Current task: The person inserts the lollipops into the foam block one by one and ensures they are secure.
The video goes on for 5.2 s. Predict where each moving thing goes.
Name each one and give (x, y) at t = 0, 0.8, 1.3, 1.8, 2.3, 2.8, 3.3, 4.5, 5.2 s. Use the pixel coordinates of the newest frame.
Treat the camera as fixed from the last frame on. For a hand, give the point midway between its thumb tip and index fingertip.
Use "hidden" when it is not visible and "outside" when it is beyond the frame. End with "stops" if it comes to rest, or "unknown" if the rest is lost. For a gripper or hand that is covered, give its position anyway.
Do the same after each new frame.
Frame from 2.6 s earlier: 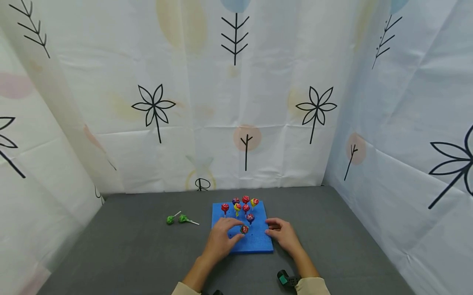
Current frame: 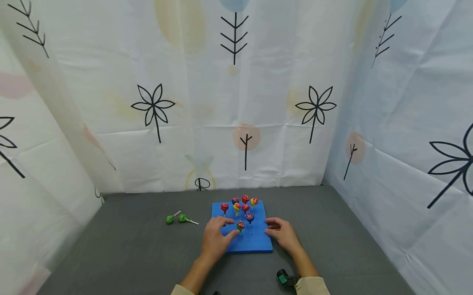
left hand: (236, 229) (214, 234) (195, 227) (186, 222) (179, 218) (175, 217) (172, 219) (168, 220) (167, 222)

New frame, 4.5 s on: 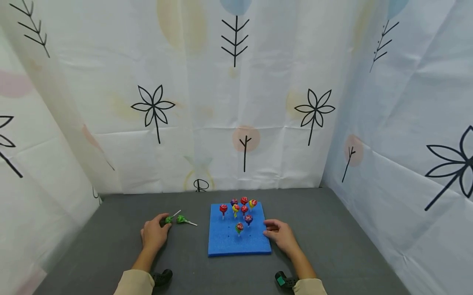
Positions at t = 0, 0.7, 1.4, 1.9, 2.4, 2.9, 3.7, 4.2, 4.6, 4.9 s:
green lollipop with white stick: (169, 220) (169, 221) (175, 214) (184, 211) (192, 213) (201, 216) (210, 221) (213, 223) (216, 222) (218, 220)
left hand: (166, 221) (165, 223) (171, 215) (180, 212) (188, 215) (198, 218) (207, 222) (211, 223) (213, 223) (217, 220)

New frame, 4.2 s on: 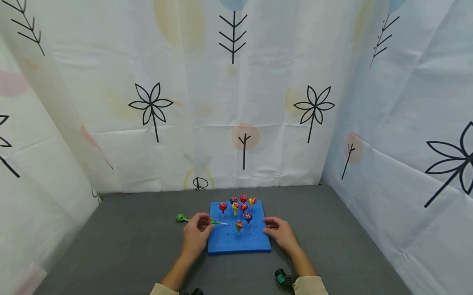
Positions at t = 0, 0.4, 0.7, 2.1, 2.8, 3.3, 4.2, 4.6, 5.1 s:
green lollipop with white stick: (213, 222) (215, 221) (218, 219) (225, 214) stops
left hand: (210, 222) (213, 221) (216, 219) (227, 215) (230, 216) (229, 217) (228, 219) (221, 218) (208, 216)

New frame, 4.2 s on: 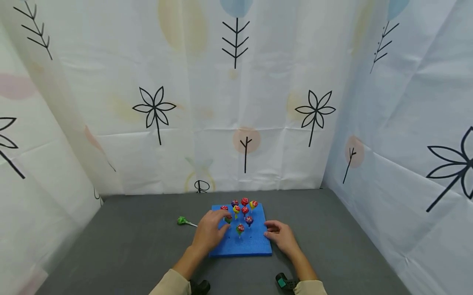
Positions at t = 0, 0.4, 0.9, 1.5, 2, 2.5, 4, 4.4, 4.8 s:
left hand: (229, 222) (222, 221) (210, 218) (194, 213) (185, 214) (180, 215) (180, 219) (181, 218) (185, 216)

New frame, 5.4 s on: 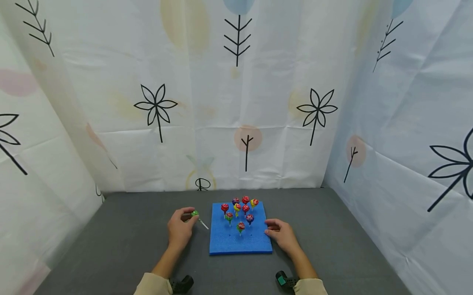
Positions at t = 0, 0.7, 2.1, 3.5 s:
green lollipop with white stick: (196, 215) (204, 218) (219, 223) (228, 223)
left hand: (194, 214) (203, 219) (219, 224) (230, 223)

